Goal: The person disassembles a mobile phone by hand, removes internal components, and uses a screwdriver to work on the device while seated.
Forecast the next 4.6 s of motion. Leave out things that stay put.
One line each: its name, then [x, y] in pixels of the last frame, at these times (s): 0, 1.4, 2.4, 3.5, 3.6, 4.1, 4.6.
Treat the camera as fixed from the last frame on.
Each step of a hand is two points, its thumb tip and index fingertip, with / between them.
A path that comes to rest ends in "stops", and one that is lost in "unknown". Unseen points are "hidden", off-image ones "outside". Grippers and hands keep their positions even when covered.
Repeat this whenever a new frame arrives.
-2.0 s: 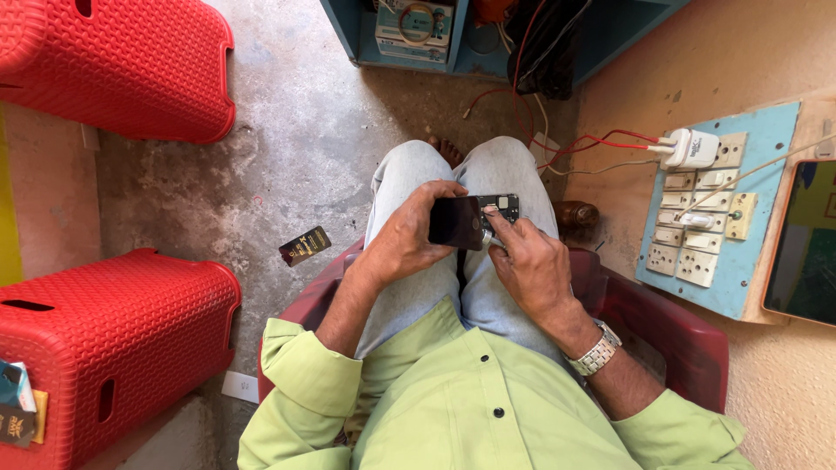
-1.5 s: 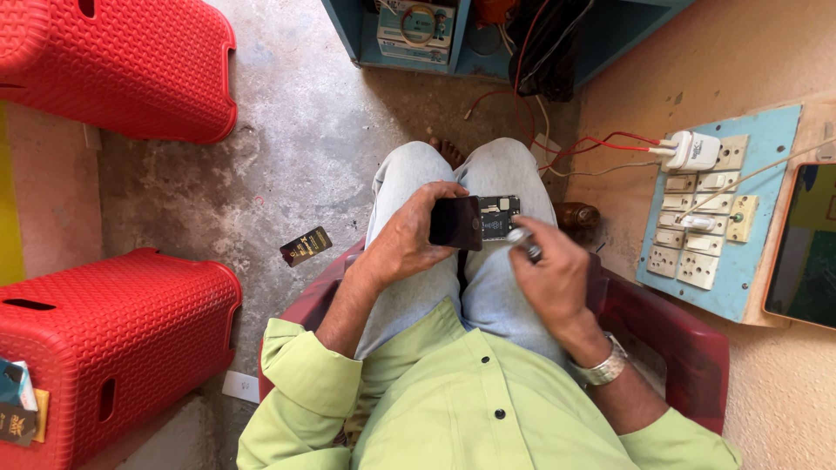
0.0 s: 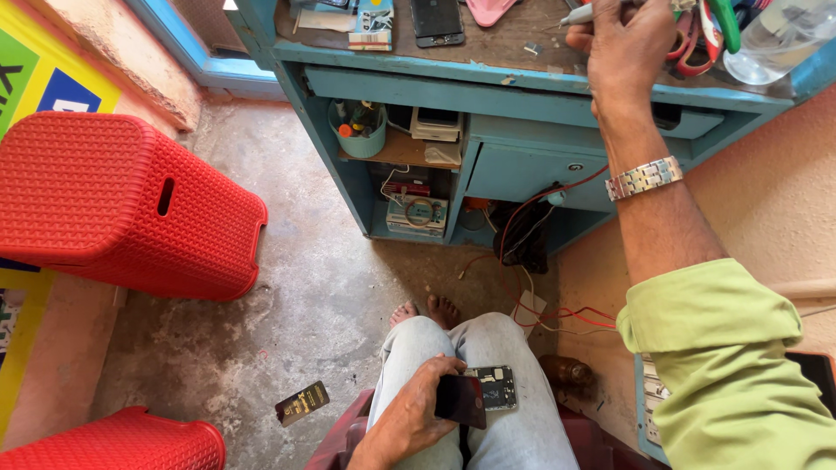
small silver precision screwdriver: [583, 14] [596, 22] [589, 18] [601, 13] [606, 14] [620, 29] [567, 218]
left hand: [457, 423]/[457, 369] [470, 429]/[466, 367] [540, 35]/[535, 33] outside outside/[553, 2] outside [495, 216]/[502, 205]
right hand: outside/[592, 4] [611, 17]/[604, 12] [607, 15]/[599, 5] [619, 10]/[613, 1] [624, 14]/[621, 4] [635, 31]/[638, 19] [579, 232]/[584, 210]

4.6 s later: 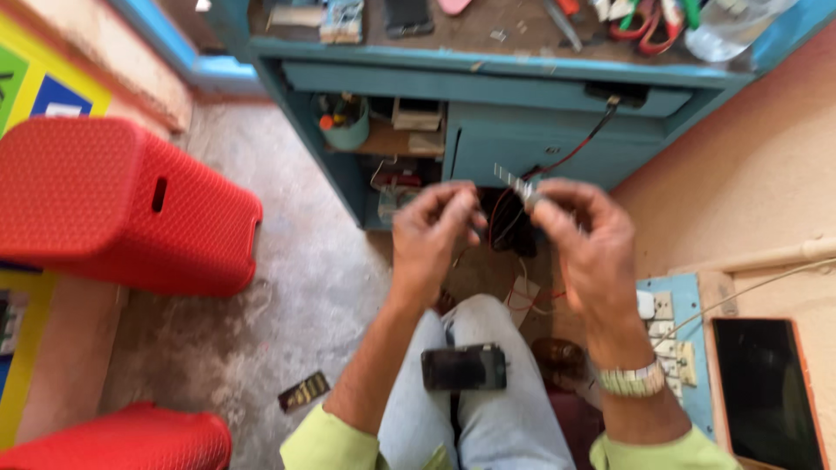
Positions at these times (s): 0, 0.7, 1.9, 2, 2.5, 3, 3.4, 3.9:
small silver precision screwdriver: [533, 197] [522, 369] [520, 388] [520, 388] [537, 383] [568, 373] [567, 371] [517, 362]
left hand: [465, 198]/[473, 188] [459, 354]/[469, 337] [458, 371]/[470, 366] [458, 371]/[470, 366] [459, 402]/[458, 348] [461, 399]/[467, 337] [453, 394]/[456, 337] [455, 374]/[437, 340]
right hand: [544, 210]/[549, 189] [520, 382]/[525, 362] [518, 399]/[520, 373] [517, 399]/[520, 374] [537, 389]/[539, 370] [567, 376]/[571, 360] [563, 371]/[567, 355] [503, 361]/[512, 342]

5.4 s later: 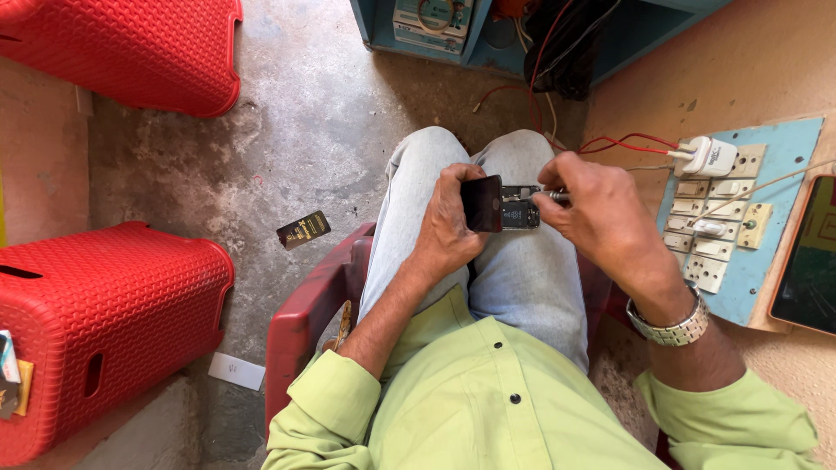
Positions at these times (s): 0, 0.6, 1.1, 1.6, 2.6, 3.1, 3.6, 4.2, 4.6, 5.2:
small silver precision screwdriver: [549, 195] [514, 195] [513, 194] [513, 194] [519, 193] [511, 195] [530, 197] [509, 228] stops
right hand: [534, 196]/[551, 177] [522, 201]/[533, 185] [524, 203]/[530, 182] [521, 206]/[520, 171] [521, 209]/[522, 173] [516, 198]/[524, 170] [526, 209]/[523, 188] [518, 230]/[502, 197] stops

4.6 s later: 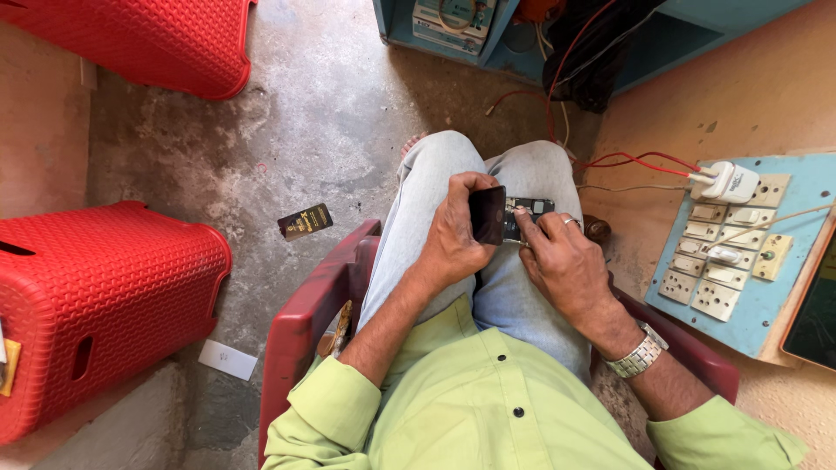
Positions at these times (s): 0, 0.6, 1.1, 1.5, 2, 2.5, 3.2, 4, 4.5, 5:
small silver precision screwdriver: [519, 244] [524, 244] [527, 244] [548, 243] [515, 257] [496, 253] stops
left hand: [501, 225]/[485, 184] [492, 228]/[481, 188] [495, 229]/[485, 190] [479, 230]/[475, 178] [471, 224]/[453, 162] [464, 226]/[444, 160] [460, 227]/[443, 162] stops
right hand: [527, 247]/[516, 208] [527, 249]/[520, 212] [530, 248]/[523, 213] [531, 255]/[537, 214] [500, 266]/[503, 234] [483, 263]/[482, 229] [482, 261]/[475, 229] stops

